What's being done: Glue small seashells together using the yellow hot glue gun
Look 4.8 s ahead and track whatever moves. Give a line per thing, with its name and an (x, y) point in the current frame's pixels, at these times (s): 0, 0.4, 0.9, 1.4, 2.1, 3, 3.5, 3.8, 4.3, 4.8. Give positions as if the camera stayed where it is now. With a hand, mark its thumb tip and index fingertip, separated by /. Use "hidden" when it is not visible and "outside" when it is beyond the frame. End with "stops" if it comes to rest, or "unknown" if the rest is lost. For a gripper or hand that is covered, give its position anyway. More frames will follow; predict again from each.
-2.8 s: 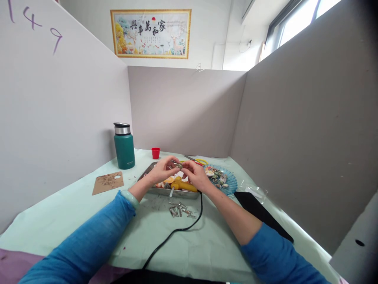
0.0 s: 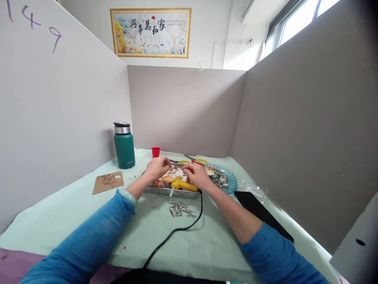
yellow hot glue gun: (182, 185) (182, 185) (182, 185) (182, 185) (182, 185) (182, 185) (182, 185) (182, 185) (180, 183) (181, 173)
seashell hair clip: (182, 168) (182, 167) (178, 168) (181, 167) (209, 165) (206, 172) hidden hidden hidden hidden
left hand: (168, 167)/(169, 167) (172, 169)/(175, 165) (178, 169)/(177, 164) (181, 168)/(178, 164) (176, 166)/(174, 166) (173, 164)/(170, 164) (172, 164)/(169, 164) (169, 162)/(167, 164) (159, 176)/(163, 172) (161, 172)/(164, 169)
right hand: (185, 171)/(181, 172) (185, 171)/(182, 172) (179, 175)/(178, 168) (182, 171)/(180, 166) (210, 166)/(210, 162) (208, 181)/(207, 180) (208, 169)/(206, 169) (191, 172)/(191, 174) (181, 189)/(184, 183) (182, 179)/(184, 176)

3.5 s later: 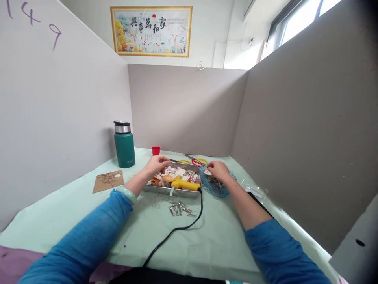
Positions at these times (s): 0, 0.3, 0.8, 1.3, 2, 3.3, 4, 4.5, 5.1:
yellow hot glue gun: (182, 184) (182, 184) (180, 183) (181, 173) (193, 158) (193, 158) (185, 162) (189, 161) (190, 159)
left hand: (173, 163)/(169, 163) (169, 161)/(167, 163) (159, 175)/(163, 172) (161, 171)/(164, 168) (176, 181)/(176, 183) (173, 182)/(174, 182) (183, 173)/(181, 173) (185, 172)/(181, 173) (184, 170)/(183, 169)
right hand: (208, 169)/(206, 169) (191, 171)/(191, 173) (181, 188)/(184, 183) (182, 178)/(184, 175) (191, 167)/(192, 167) (190, 167)/(193, 167) (180, 170)/(184, 169) (184, 171)/(187, 167) (185, 169)/(188, 166)

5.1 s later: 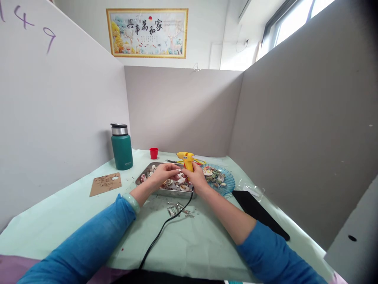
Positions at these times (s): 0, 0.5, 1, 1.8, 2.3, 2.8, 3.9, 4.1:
yellow hot glue gun: (188, 160) (189, 160) (189, 159) (184, 163) stops
thin metal clip: (180, 169) (180, 169) (179, 167) (164, 162) stops
left hand: (182, 171)/(180, 170) (182, 172)/(180, 170) (181, 168)/(181, 169) (167, 162)/(164, 161) stops
right hand: (183, 170)/(185, 167) (183, 170)/(186, 166) (182, 169)/(186, 166) (178, 171)/(180, 170) stops

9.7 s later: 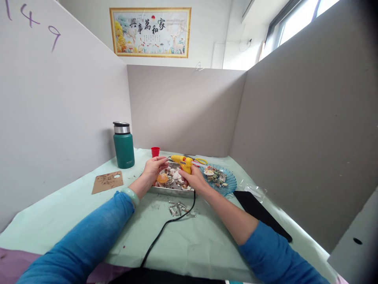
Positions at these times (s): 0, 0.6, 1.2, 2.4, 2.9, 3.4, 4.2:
yellow hot glue gun: (185, 162) (186, 162) (185, 162) (178, 174) (179, 181) stops
thin metal clip: (168, 159) (168, 158) (168, 158) (158, 152) (156, 150) (153, 148) (166, 152)
left hand: (167, 159)/(165, 158) (168, 159)/(165, 158) (168, 159)/(165, 158) (160, 154)/(156, 154) (157, 152)/(154, 152) (153, 150)/(150, 150) (165, 155)/(164, 154)
right hand: (178, 171)/(182, 170) (179, 170)/(181, 169) (178, 171)/(182, 170) (178, 181)/(181, 176) (162, 177)/(162, 179) (155, 176)/(152, 173) (161, 170)/(161, 159)

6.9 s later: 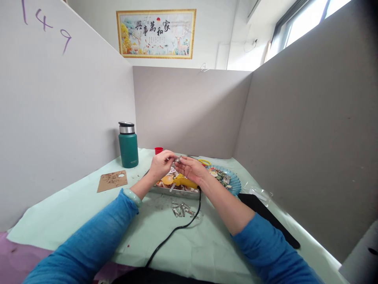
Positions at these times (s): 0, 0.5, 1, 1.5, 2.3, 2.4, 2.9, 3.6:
thin metal clip: (178, 156) (177, 156) (177, 157) (179, 163) stops
small speckled seashell: (178, 159) (177, 159) (178, 161) (179, 165) (180, 167) stops
left hand: (172, 158)/(177, 159) (173, 158)/(175, 157) (178, 157)/(176, 157) (179, 163)/(177, 162) (180, 167)/(178, 166) (180, 166)/(178, 165) (180, 161)/(177, 165) (180, 167)/(181, 167)
right hand: (179, 160)/(180, 158) (179, 160)/(179, 157) (178, 162)/(179, 157) (181, 168)/(176, 163) (181, 172)/(176, 166) (180, 172)/(177, 165) (180, 166)/(181, 163) (179, 167)/(176, 165)

